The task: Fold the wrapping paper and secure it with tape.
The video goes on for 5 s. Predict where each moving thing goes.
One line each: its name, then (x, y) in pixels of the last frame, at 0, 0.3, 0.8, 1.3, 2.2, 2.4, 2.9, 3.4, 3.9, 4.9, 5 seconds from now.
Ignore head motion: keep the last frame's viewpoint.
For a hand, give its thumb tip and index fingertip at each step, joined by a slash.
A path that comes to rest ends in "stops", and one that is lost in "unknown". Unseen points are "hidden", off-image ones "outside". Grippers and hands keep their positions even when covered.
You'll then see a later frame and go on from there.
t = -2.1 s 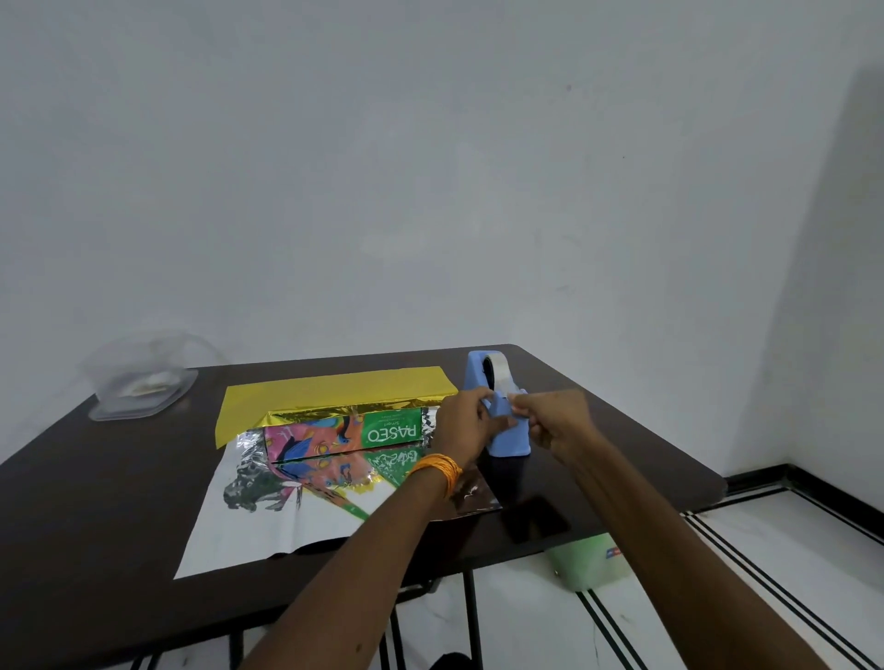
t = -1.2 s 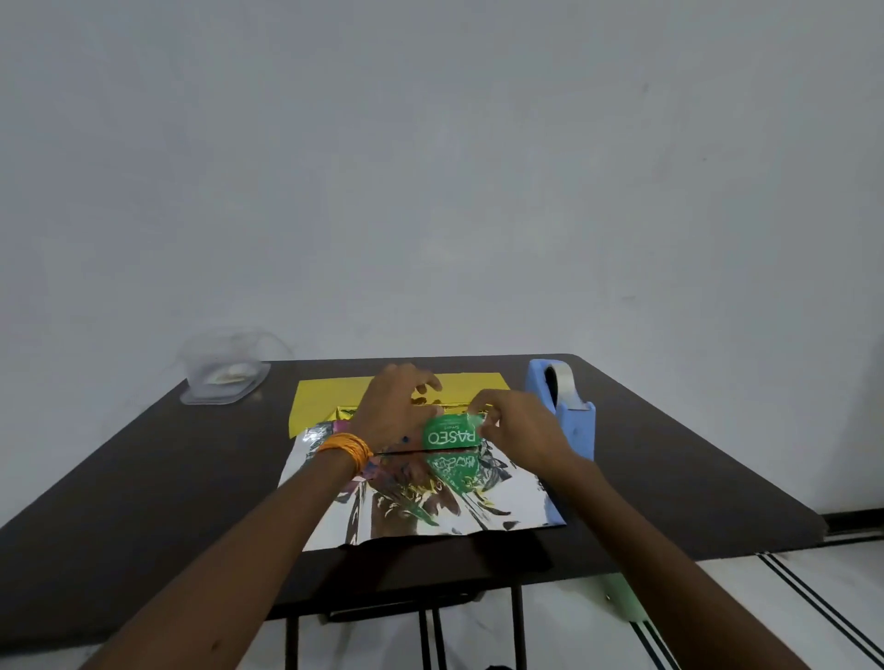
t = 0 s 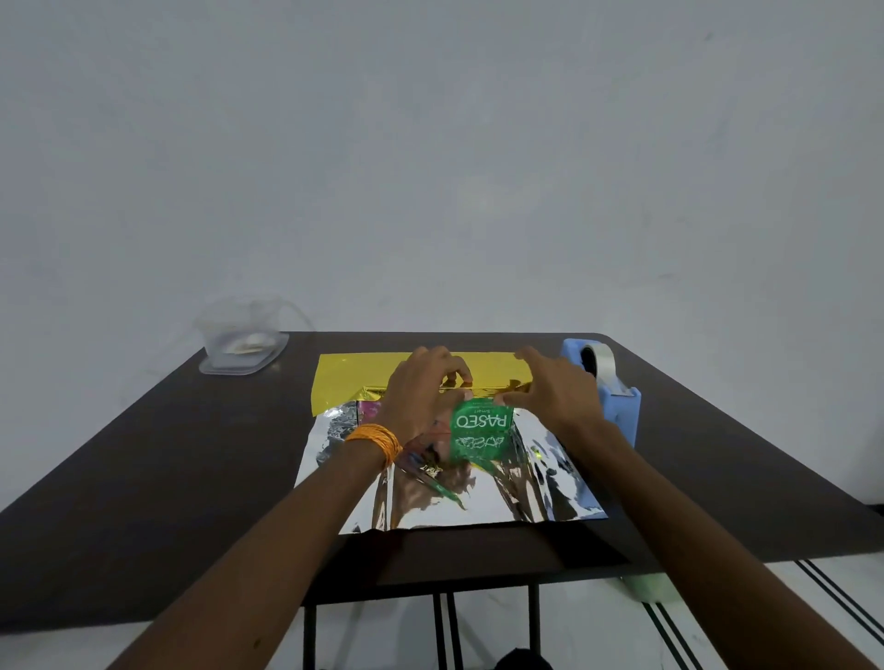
left hand: (474, 392)/(470, 382) (474, 392)/(469, 382) (472, 393)/(467, 382) (610, 410)/(579, 401) (620, 415)/(596, 412) (618, 412)/(596, 415) (548, 415)/(562, 397) (370, 387)/(368, 375) (368, 394)/(367, 376) stops
right hand: (495, 392)/(517, 347) (498, 403)/(514, 350) (524, 401)/(541, 356) (622, 381)/(651, 401) (613, 381)/(622, 406) (615, 401)/(624, 423) (603, 433)/(626, 464) (398, 425)/(381, 359) (366, 399)/(370, 337) (373, 390)/(374, 332) (371, 392)/(374, 332)

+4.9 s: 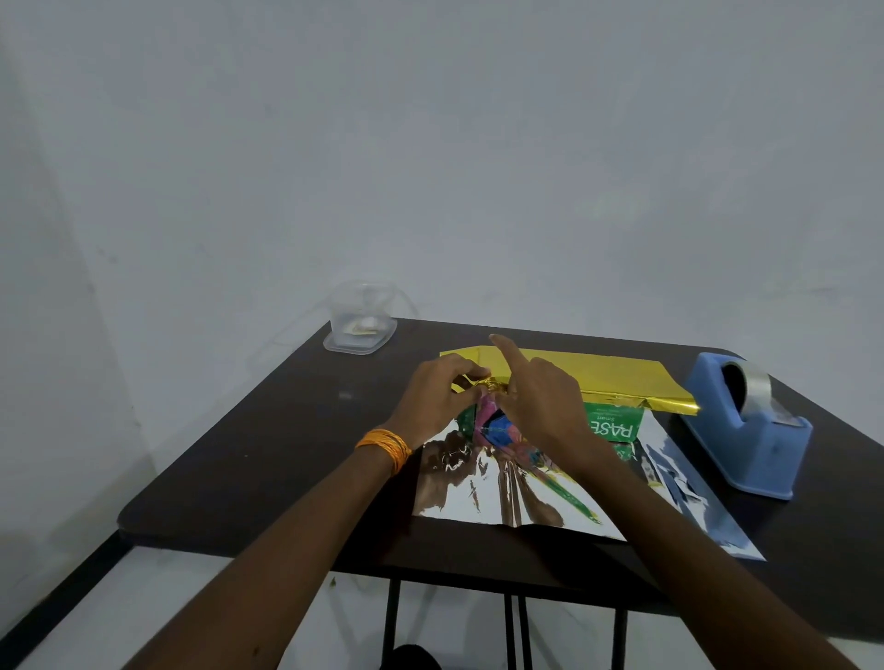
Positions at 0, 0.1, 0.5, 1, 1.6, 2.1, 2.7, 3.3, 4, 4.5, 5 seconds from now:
gold foil wrapping paper: (558, 395) (558, 395) (559, 395) (557, 396) (560, 391) (559, 382) (534, 378) (540, 396) (549, 417) (541, 424) (532, 434)
colorful Paseo tissue box: (558, 417) (558, 417) (558, 416) (558, 417) (556, 413) (550, 410) (538, 415) hidden hidden hidden hidden
left hand: (483, 387)/(484, 368) (485, 388)/(483, 368) (482, 387)/(484, 369) (498, 390)/(484, 376) (484, 392)/(485, 371) (448, 363)/(463, 337) (525, 347)/(485, 356) (512, 367)/(514, 401) (529, 379)/(513, 382) (478, 355)/(486, 353) (470, 374)/(469, 353)
right hand: (493, 384)/(499, 326) (490, 386)/(499, 326) (507, 381)/(534, 337) (513, 395)/(513, 376) (510, 393)/(513, 372) (571, 366)/(575, 358) (547, 368)/(557, 369) (518, 399)/(534, 345) (572, 431)/(539, 363) (581, 379)/(572, 362) (579, 382)/(580, 382)

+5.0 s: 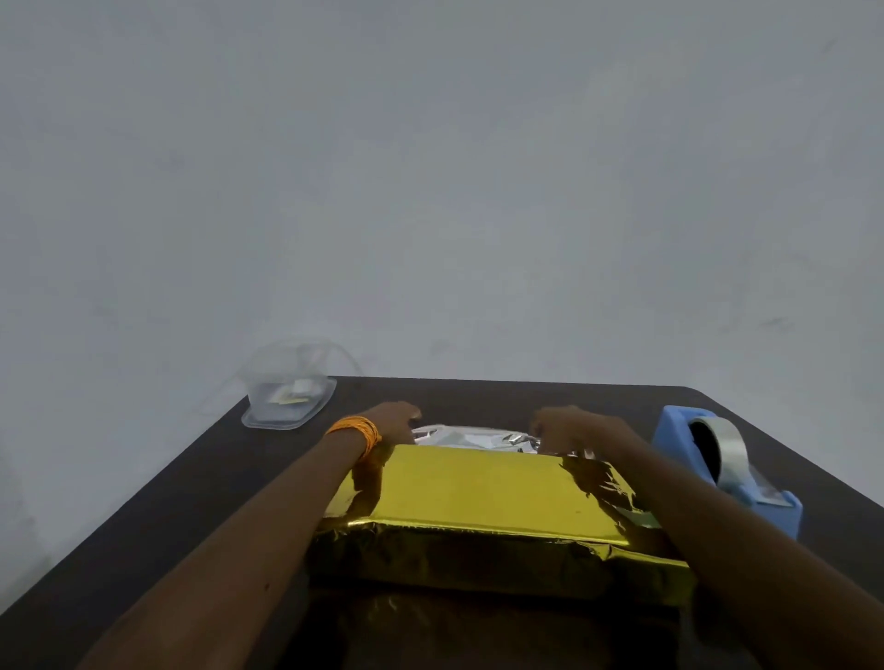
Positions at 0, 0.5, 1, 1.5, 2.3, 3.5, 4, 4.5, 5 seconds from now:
gold foil wrapping paper: (490, 511) (491, 497) (491, 521) (493, 516) (490, 500) (488, 500) (467, 501) stops
left hand: (417, 443)/(416, 416) (401, 400)/(391, 373) (347, 470)/(349, 461) (388, 452)/(404, 427) (491, 517)/(482, 470) (520, 519)/(492, 483) (743, 524)/(700, 507) (756, 531)/(708, 508) (759, 536)/(718, 517)
right hand: (539, 444)/(540, 441) (561, 399)/(560, 396) (602, 468)/(577, 469) (597, 445)/(573, 438) (500, 518)/(500, 476) (522, 528)/(525, 466) (764, 471)/(822, 517) (744, 464)/(759, 487) (760, 500)/(783, 529)

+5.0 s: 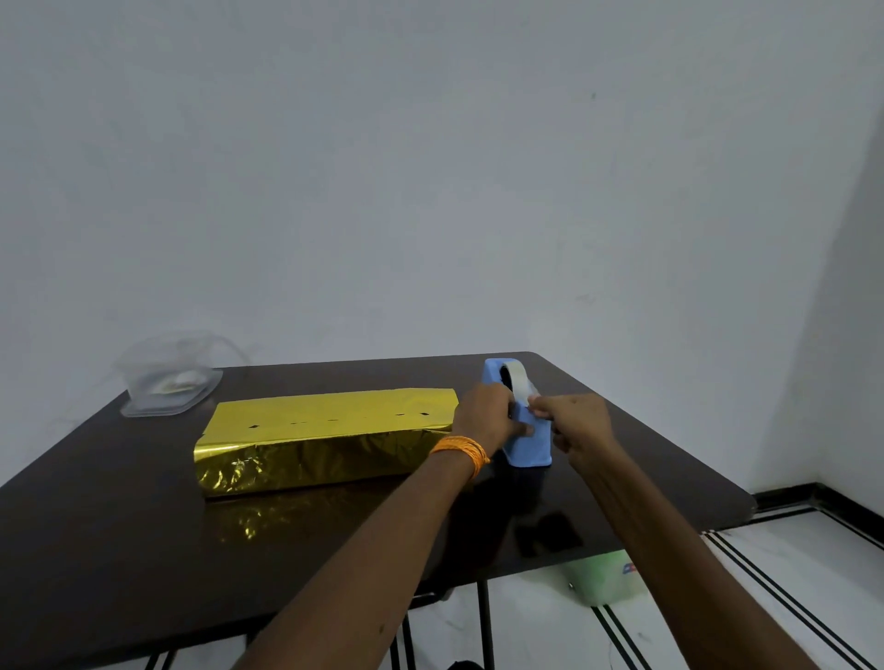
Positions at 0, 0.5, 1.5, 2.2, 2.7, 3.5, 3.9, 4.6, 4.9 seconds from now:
left hand: (531, 429)/(507, 422) (532, 429)/(508, 417) (327, 409)/(324, 405) (322, 413)/(322, 411) (324, 416)/(324, 412) (342, 411)/(320, 421) (332, 423)/(322, 416) (518, 426)/(500, 414) (528, 427)/(505, 423)
right hand: (529, 406)/(538, 419) (536, 419)/(545, 440) (355, 398)/(355, 394) (337, 402)/(331, 367) (341, 418)/(330, 382) (359, 414)/(388, 401) (383, 414)/(385, 391) (530, 396)/(552, 413) (521, 396)/(534, 405)

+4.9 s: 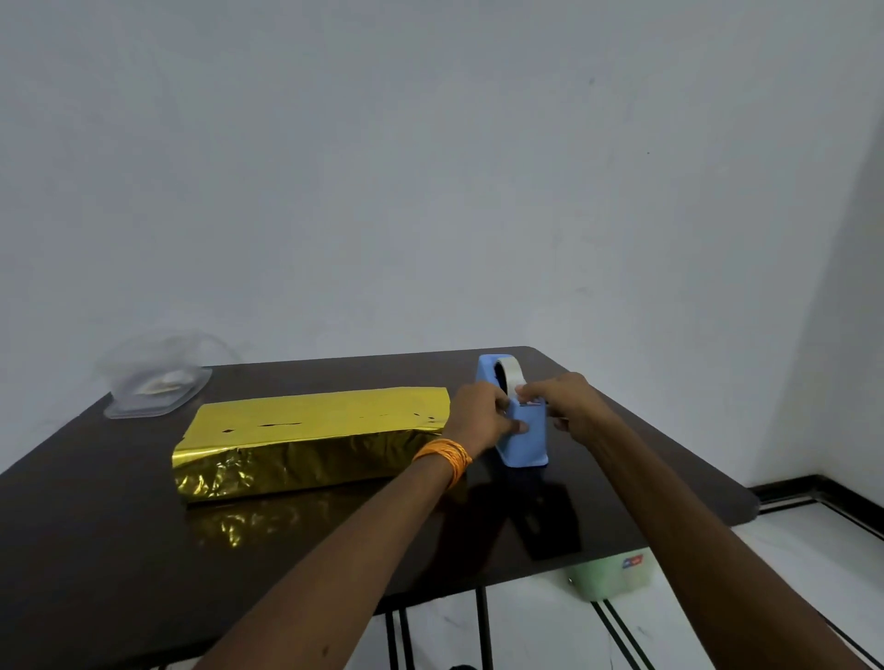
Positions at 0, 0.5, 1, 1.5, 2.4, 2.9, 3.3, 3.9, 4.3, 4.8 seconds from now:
left hand: (526, 426)/(501, 423) (529, 424)/(507, 411) (526, 430)/(505, 420) (375, 378)/(378, 377) (348, 411)/(343, 406) (348, 412)/(343, 407) (368, 393)/(345, 405) (367, 409)/(340, 406) (373, 409)/(370, 390) (527, 427)/(507, 412)
right hand: (518, 394)/(532, 404) (529, 389)/(539, 404) (536, 432)/(545, 452) (432, 415)/(435, 369) (373, 400)/(361, 370) (382, 413)/(380, 375) (389, 394)/(405, 375) (389, 402)/(411, 387) (485, 376)/(483, 377) (520, 398)/(541, 403)

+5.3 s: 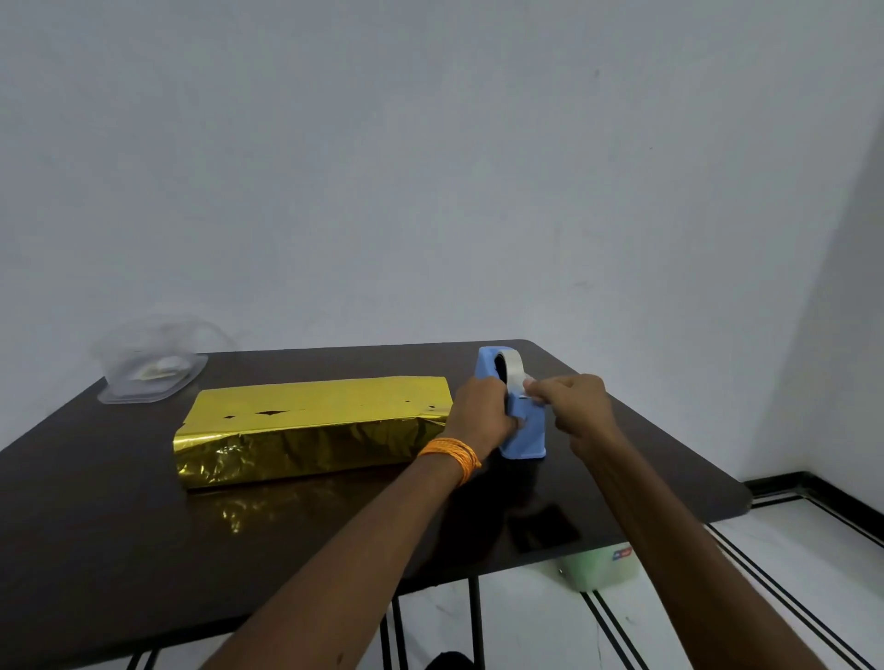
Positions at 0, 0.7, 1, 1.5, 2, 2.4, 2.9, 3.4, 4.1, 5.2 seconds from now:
gold foil wrapping paper: (316, 426) (316, 426) (316, 426) (324, 423) (320, 427) (318, 427) (321, 427) (332, 427) (340, 426) (295, 437)
left hand: (521, 416)/(504, 404) (505, 420)/(502, 411) (413, 363)/(427, 358) (264, 405)/(240, 393) (261, 420)/(249, 404) (260, 421)/(247, 407) (259, 420)/(253, 410) (275, 416)/(255, 406) (257, 412)/(255, 406) (275, 371)/(271, 416)
right hand: (528, 385)/(537, 406) (533, 435)/(536, 453) (478, 376)/(475, 390) (281, 393)/(279, 348) (271, 399)/(267, 364) (267, 412)/(259, 375) (300, 402)/(312, 378) (292, 405)/(317, 386) (318, 398)/(317, 379) (365, 401)/(358, 399)

